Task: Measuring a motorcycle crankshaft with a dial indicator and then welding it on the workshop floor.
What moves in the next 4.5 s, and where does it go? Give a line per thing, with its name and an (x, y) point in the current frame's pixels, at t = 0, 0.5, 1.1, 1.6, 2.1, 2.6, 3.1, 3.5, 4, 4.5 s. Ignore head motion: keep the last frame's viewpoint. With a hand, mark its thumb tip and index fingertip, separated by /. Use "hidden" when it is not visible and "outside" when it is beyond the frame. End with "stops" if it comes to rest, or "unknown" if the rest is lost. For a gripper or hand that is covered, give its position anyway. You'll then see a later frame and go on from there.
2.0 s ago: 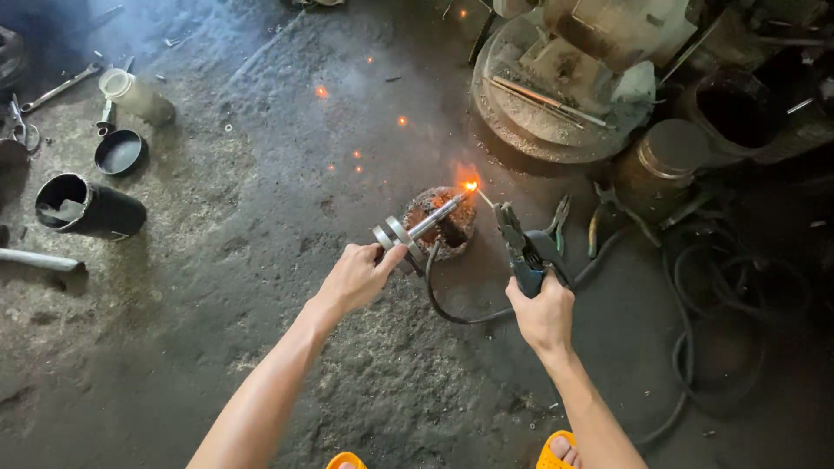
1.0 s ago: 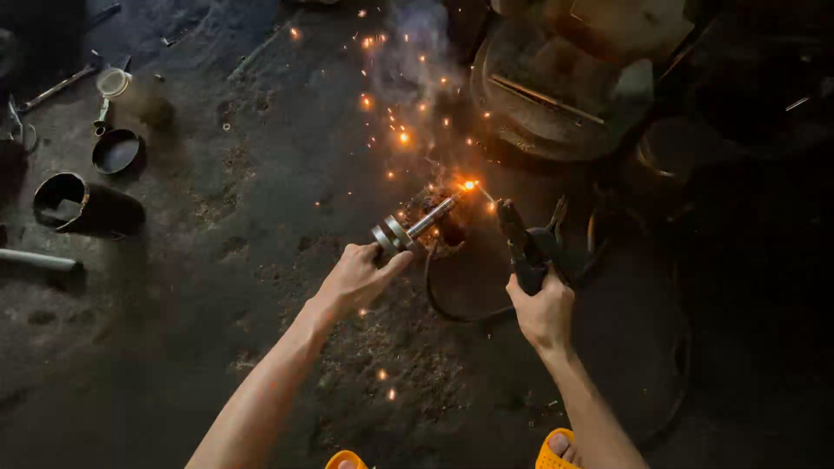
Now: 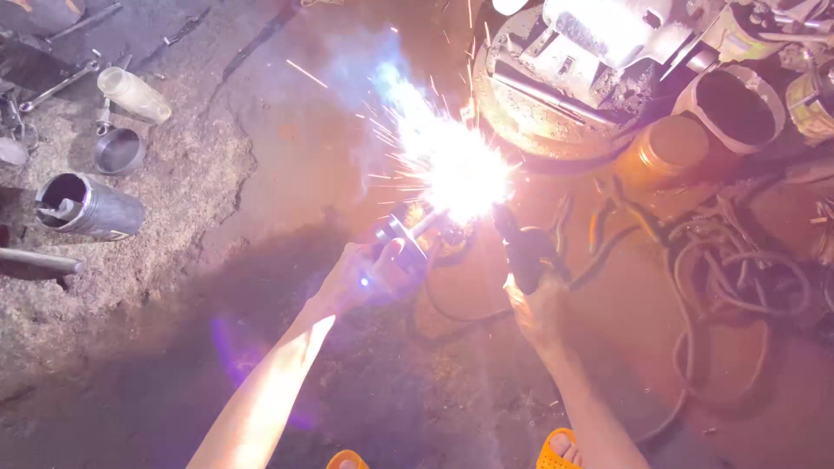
right hand: (515, 273)/(529, 273) (513, 273)/(525, 278) (513, 276)/(528, 284) (515, 278)/(526, 278) (509, 276)/(524, 285) (508, 280)/(523, 288) (505, 281)/(520, 284) (511, 277)/(522, 289) (510, 278)/(525, 286) (507, 277)/(530, 279)

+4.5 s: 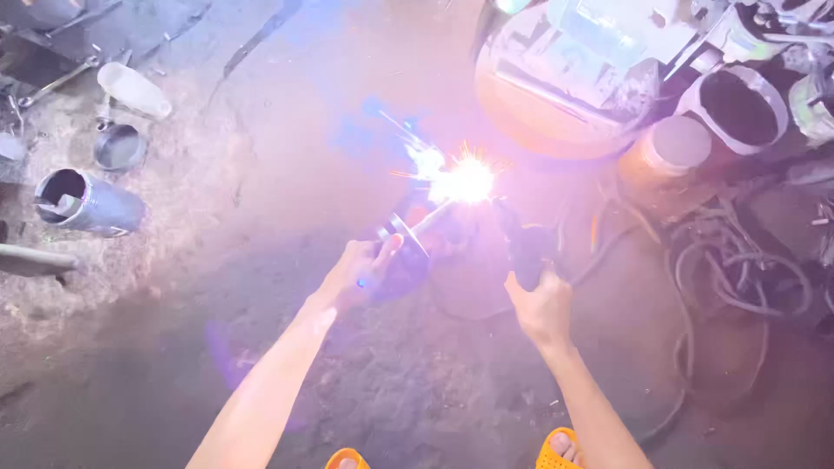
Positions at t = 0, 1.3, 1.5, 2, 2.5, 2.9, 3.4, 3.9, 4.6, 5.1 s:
steel motorcycle crankshaft: (409, 232) (417, 227) (385, 247) (380, 291) (405, 266) (415, 277) (436, 294) (440, 284) stops
black and blue welding electrode holder: (523, 248) (673, 317) stops
thin metal chipping hammer: (554, 95) (554, 95) (554, 95) (561, 69) (635, 177) (512, 266) (522, 257) (477, 258) (473, 260) (471, 264)
left hand: (399, 236)/(384, 280) (399, 232)/(396, 263) (386, 270)/(382, 283) (394, 314)/(402, 326) (385, 288)/(431, 297) (396, 297)/(436, 317) (416, 306)/(452, 329) (412, 304)/(456, 309) stops
right hand: (508, 272)/(531, 273) (753, 345)/(774, 325) (676, 134)/(680, 122) (596, 59)/(596, 60) (596, 187)/(602, 195) (496, 284)/(490, 270) (497, 247)/(488, 235) (465, 246)/(455, 233) (463, 244)/(451, 234) (457, 247)/(448, 236)

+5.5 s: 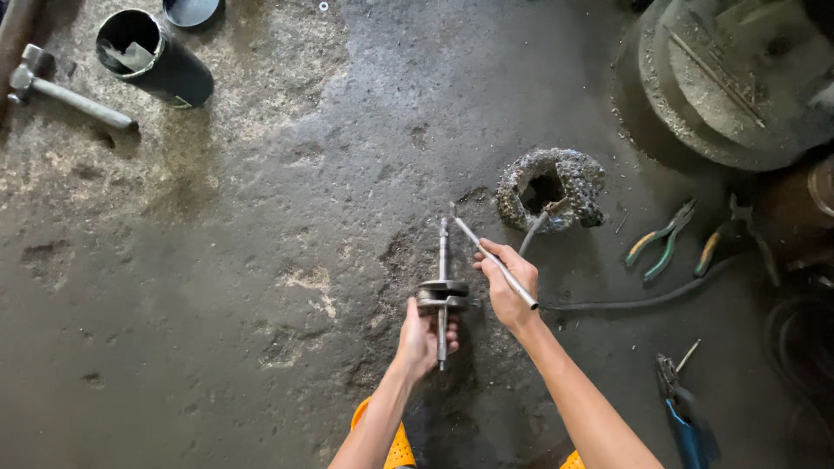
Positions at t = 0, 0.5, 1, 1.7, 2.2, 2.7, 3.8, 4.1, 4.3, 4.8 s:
thin metal chipping hammer: (494, 261) (492, 264) (490, 267) (485, 263) (478, 263) (483, 260) (483, 266) (477, 267) (481, 263) (492, 264)
left hand: (406, 292)/(449, 313) (409, 291)/(446, 315) (407, 293)/(455, 320) (408, 292)/(454, 318) (408, 291)/(446, 317) (428, 295)/(446, 326) (414, 290)/(446, 319) (416, 287)/(446, 320) (415, 287)/(445, 319) (396, 301)/(443, 325)
right hand: (486, 263)/(478, 245) (482, 265)/(476, 248) (478, 265)/(470, 248) (475, 262)/(468, 245) (469, 262)/(460, 246) (472, 262)/(465, 246) (471, 266)/(463, 249) (468, 265)/(461, 251) (471, 262)/(461, 245) (475, 263)/(469, 243)

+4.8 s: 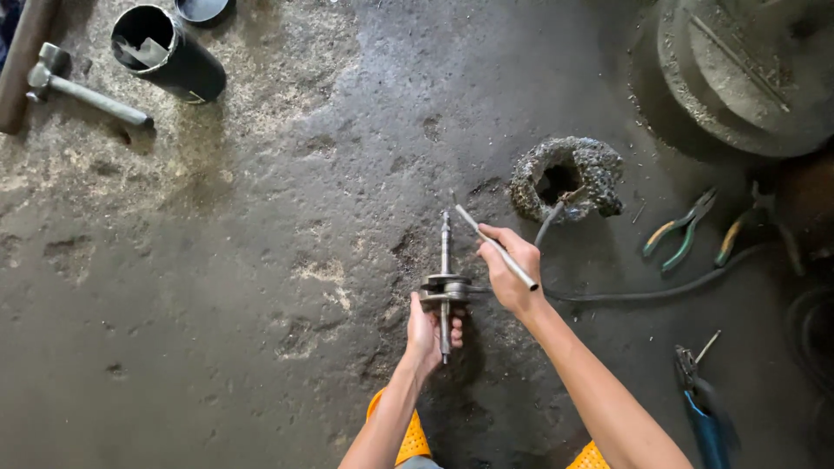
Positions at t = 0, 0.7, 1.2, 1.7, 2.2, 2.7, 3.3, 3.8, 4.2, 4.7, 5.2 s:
steel motorcycle crankshaft: (444, 279) (424, 222) (550, 211) (555, 205) (567, 207) (574, 208) (574, 208) (576, 209) (577, 210) (589, 214) (582, 222)
black and blue welding electrode holder: (696, 404) (780, 443) (697, 431) outside (816, 329) (799, 321) (800, 327) (825, 358) (821, 349) (829, 345) (801, 339)
thin metal chipping hammer: (495, 246) (577, 324) stops
left hand: (409, 290)/(457, 312) (420, 261)/(406, 261) (537, 250)/(524, 238) (540, 254)/(526, 211) (566, 253)/(512, 249) (578, 257)/(522, 256) (573, 256)/(516, 253) (552, 253)/(519, 239) (562, 258)/(526, 237) (589, 252)/(527, 259) (556, 272)/(532, 254)
right hand: (484, 247)/(477, 228) (727, 461)/(737, 448) (664, 437)/(688, 438) (810, 384)/(831, 397) (669, 293)/(700, 289) (656, 288)/(677, 291) (657, 291)/(678, 293) (672, 302)/(691, 301) (668, 297)/(676, 310) (672, 293)/(690, 305) (663, 291)/(693, 283)

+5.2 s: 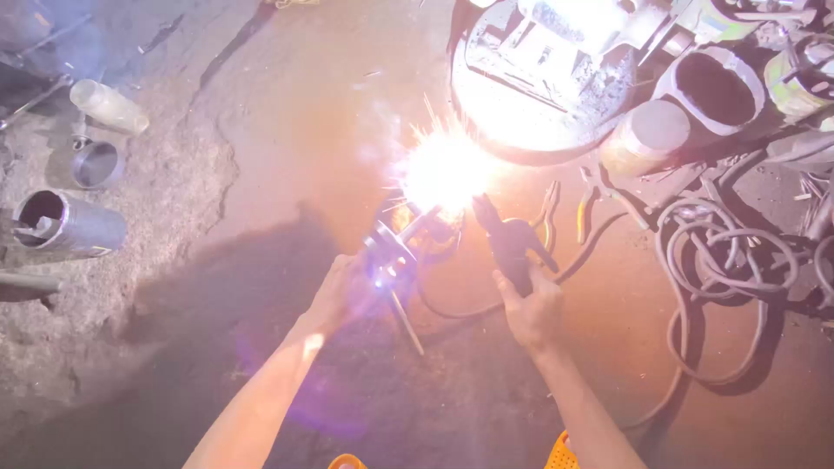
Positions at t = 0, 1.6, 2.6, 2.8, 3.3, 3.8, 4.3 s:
left hand: (394, 284)/(375, 278) (372, 239)/(367, 280) (389, 248)/(368, 284) (391, 250)/(380, 281) (372, 242)/(356, 292) (368, 241)/(364, 294) (378, 246)/(372, 290)
right hand: (492, 270)/(516, 256) (505, 269)/(514, 257) (482, 265)/(506, 257) (483, 265)/(510, 250) (483, 265)/(500, 263) stops

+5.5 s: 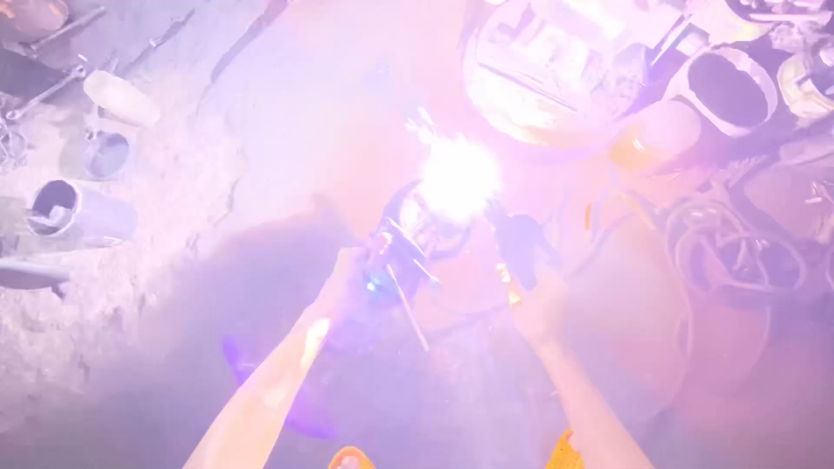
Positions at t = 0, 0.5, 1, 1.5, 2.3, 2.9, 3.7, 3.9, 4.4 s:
left hand: (391, 234)/(379, 284) (413, 256)/(375, 287) (388, 235)/(383, 289) (387, 238)/(385, 288) (376, 230)/(384, 289) (382, 236)/(382, 285) (411, 262)/(395, 284) (421, 265)/(393, 289) (421, 263)/(394, 290)
right hand: (497, 266)/(516, 267) (497, 263)/(517, 267) (496, 264)/(517, 261) (495, 265)/(520, 261) (491, 264)/(513, 266) (497, 267)/(526, 247) (494, 264)/(515, 266) stops

